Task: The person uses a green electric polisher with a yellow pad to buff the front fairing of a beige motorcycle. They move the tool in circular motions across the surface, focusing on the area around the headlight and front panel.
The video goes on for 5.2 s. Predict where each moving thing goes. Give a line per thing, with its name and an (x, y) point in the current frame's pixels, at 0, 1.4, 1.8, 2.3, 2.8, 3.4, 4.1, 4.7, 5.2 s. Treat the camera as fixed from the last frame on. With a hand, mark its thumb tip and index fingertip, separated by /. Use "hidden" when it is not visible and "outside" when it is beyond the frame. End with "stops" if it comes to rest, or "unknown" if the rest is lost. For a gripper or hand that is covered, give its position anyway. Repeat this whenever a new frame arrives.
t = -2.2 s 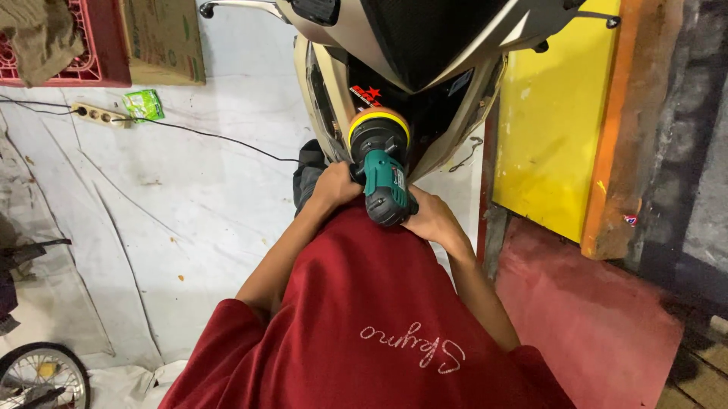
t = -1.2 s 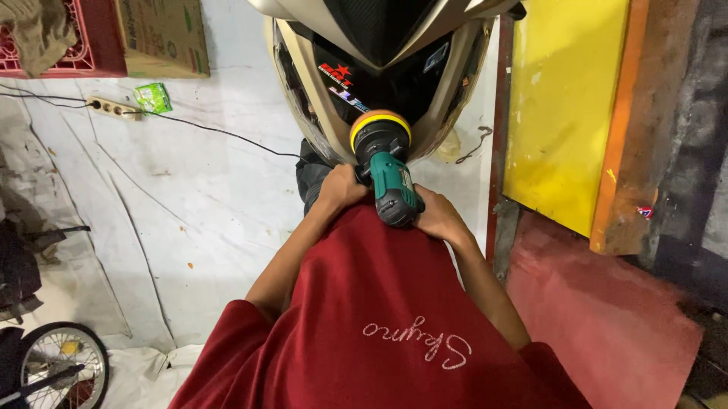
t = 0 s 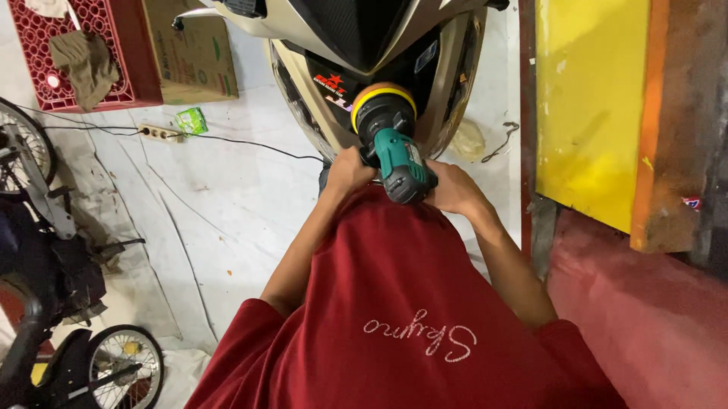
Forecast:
green electric polisher with yellow pad: (392, 143) (418, 108) (430, 90) (438, 94) (425, 123) (399, 154) (391, 169) (385, 173) (381, 169)
left hand: (372, 167)/(363, 164) (391, 129)/(377, 127) (403, 110)/(385, 106) (403, 116)/(391, 113) (392, 142)/(380, 139) (375, 171)/(365, 166) (369, 184)/(364, 172) (368, 191)/(363, 185) (374, 182)/(365, 169)
right hand: (416, 197)/(417, 172) (431, 169)/(439, 166) (441, 152)/(447, 147) (448, 157)/(456, 157) (434, 183)/(443, 183) (416, 204)/(413, 189) (407, 212)/(407, 191) (410, 218)/(409, 190) (403, 214)/(408, 189)

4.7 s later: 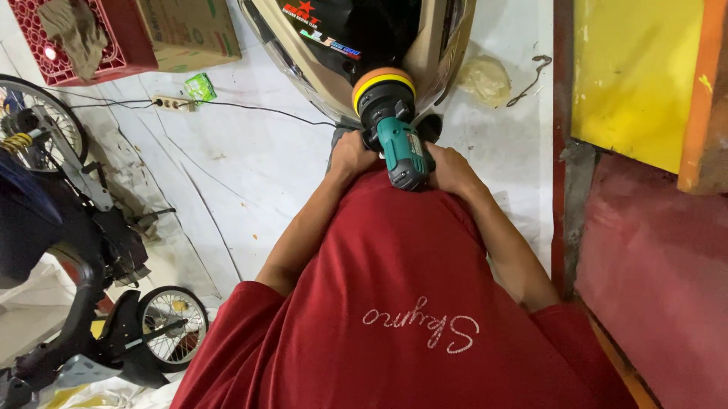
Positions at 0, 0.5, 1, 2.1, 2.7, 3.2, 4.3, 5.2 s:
green electric polisher with yellow pad: (392, 128) (385, 124) (387, 123) (399, 111) (402, 115) (400, 121) (406, 106) (395, 123)
left hand: (375, 150)/(370, 143) (379, 140)/(369, 126) (380, 140)/(366, 133) (378, 135)/(369, 127) (382, 135)/(371, 131) (375, 139)/(366, 134) (377, 133)/(367, 125) (376, 145)/(367, 136)
right hand: (420, 177)/(419, 146) (410, 174)/(416, 146) (412, 174)/(417, 149) (406, 170)/(411, 141) (414, 173)/(416, 145) (418, 173)/(413, 145) (434, 169)/(424, 148) (424, 176)/(415, 142)

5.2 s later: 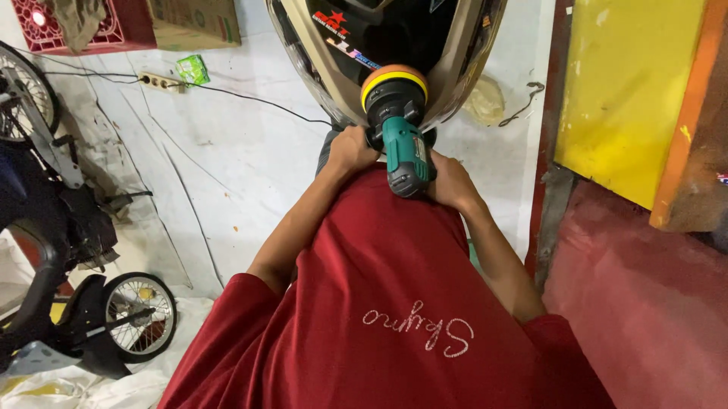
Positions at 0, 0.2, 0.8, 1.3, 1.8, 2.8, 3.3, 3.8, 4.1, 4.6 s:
green electric polisher with yellow pad: (399, 130) (399, 129) (401, 129) (406, 124) (415, 119) (411, 120) (414, 124) (415, 128) (416, 130) (410, 134)
left hand: (376, 149)/(368, 139) (377, 150)/(370, 142) (392, 146)/(381, 143) (394, 142)/(386, 140) (399, 139)/(391, 134) (395, 140)/(388, 135) (397, 140)/(389, 141) (395, 146)/(387, 144) (390, 148)/(382, 145) (389, 153)/(381, 147)
right hand: (424, 184)/(417, 150) (422, 180)/(418, 150) (421, 174)/(427, 157) (423, 174)/(430, 150) (434, 173)/(434, 147) (425, 175)/(429, 147) (426, 178)/(432, 152) (435, 179)/(432, 151) stops

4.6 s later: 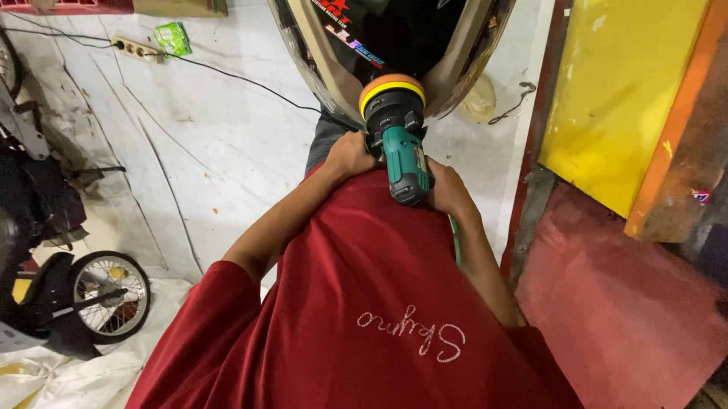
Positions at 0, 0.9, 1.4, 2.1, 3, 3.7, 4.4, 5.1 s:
green electric polisher with yellow pad: (398, 139) (401, 135) (401, 135) (406, 121) (422, 122) (411, 129) (409, 136) (407, 133)
left hand: (376, 156)/(368, 148) (381, 156)/(370, 146) (382, 156)/(375, 147) (391, 150)/(390, 147) (399, 144)/(382, 131) (388, 151)/(378, 137) (381, 148)/(371, 139) (381, 148)/(368, 136)
right hand: (420, 191)/(416, 159) (423, 197)/(420, 162) (418, 188)/(415, 159) (422, 178)/(439, 148) (429, 176)/(442, 141) (421, 174)/(426, 155) (407, 179)/(417, 155) (406, 171)/(420, 145)

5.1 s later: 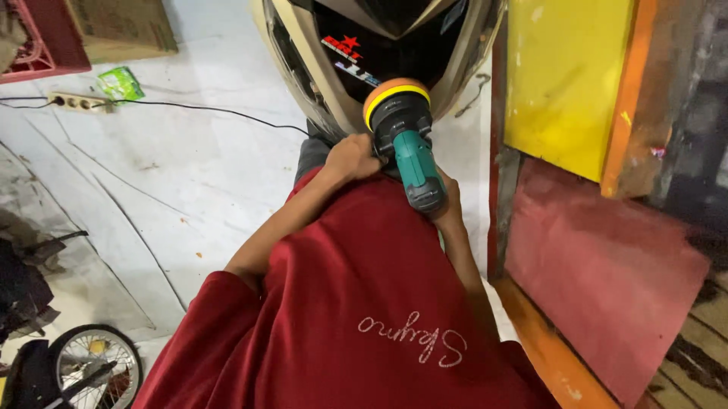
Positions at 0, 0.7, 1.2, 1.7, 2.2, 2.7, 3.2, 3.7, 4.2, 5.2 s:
green electric polisher with yellow pad: (408, 143) (408, 147) (404, 148) (408, 150) (405, 151) (410, 150) (409, 148) (407, 146) (391, 137) (383, 130)
left hand: (385, 162)/(368, 151) (388, 161)/(371, 153) (382, 165)/(373, 159) (388, 169)/(379, 159) (388, 168)/(376, 159) (390, 167)/(384, 157) (389, 168)/(380, 159) (390, 166)/(383, 159) (376, 163)/(378, 148) (384, 154)/(390, 140)
right hand: (415, 180)/(423, 153) (418, 183)/(422, 161) (418, 185)/(419, 165) (419, 188)/(426, 155) (417, 188)/(419, 164) (421, 187)/(423, 163) (417, 189)/(421, 163) (416, 195)/(421, 166) (406, 194)/(420, 170) (422, 183)/(427, 155)

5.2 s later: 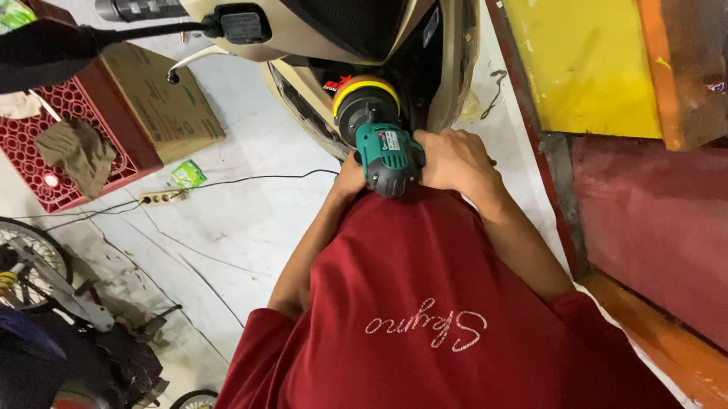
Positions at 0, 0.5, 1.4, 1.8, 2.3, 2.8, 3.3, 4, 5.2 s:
green electric polisher with yellow pad: (378, 136) (367, 138) (365, 140) (379, 127) (404, 126) (402, 132) (397, 138) (398, 140) (388, 140)
left hand: (386, 159)/(390, 146) (383, 163)/(380, 140) (379, 164)/(371, 139) (386, 154)/(389, 155) (410, 155)/(405, 151) (407, 159)/(399, 158) (400, 169)/(396, 174) (392, 173)/(384, 165) (384, 169)/(377, 166)
right hand: (423, 175)/(423, 148) (415, 167)/(410, 142) (414, 164)/(411, 143) (423, 163)/(416, 139) (438, 171)/(432, 146) (435, 175)/(426, 146) (430, 181)/(428, 154) (424, 185)/(412, 154) (413, 191)/(412, 161)

